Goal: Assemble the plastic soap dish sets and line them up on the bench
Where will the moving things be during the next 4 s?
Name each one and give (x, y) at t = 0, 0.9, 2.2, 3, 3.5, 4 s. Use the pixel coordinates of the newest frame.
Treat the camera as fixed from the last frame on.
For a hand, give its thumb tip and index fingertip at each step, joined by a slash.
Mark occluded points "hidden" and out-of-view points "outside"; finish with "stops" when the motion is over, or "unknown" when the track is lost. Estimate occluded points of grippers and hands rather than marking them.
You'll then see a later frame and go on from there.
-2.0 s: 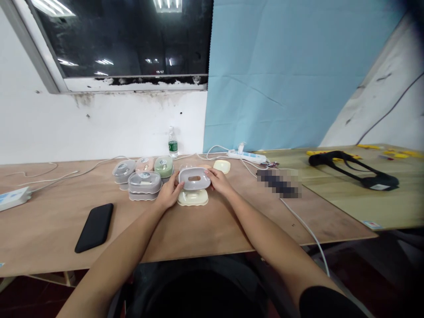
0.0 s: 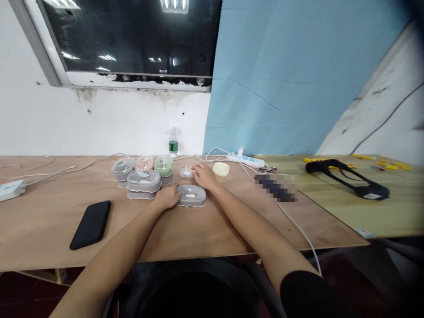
clear soap dish lid with round sticker: (187, 171) (189, 175) (191, 181) (193, 190) (194, 189) (196, 192)
left hand: (179, 191)/(179, 189) (184, 187)/(181, 180) (182, 179)/(179, 174) (184, 185)/(182, 191) (195, 196)/(193, 185) (196, 211)/(197, 188)
right hand: (193, 173)/(191, 169) (196, 178)/(193, 177) (201, 176)/(206, 186) (202, 186)/(210, 196) (224, 171)/(225, 174) (223, 174)/(224, 172)

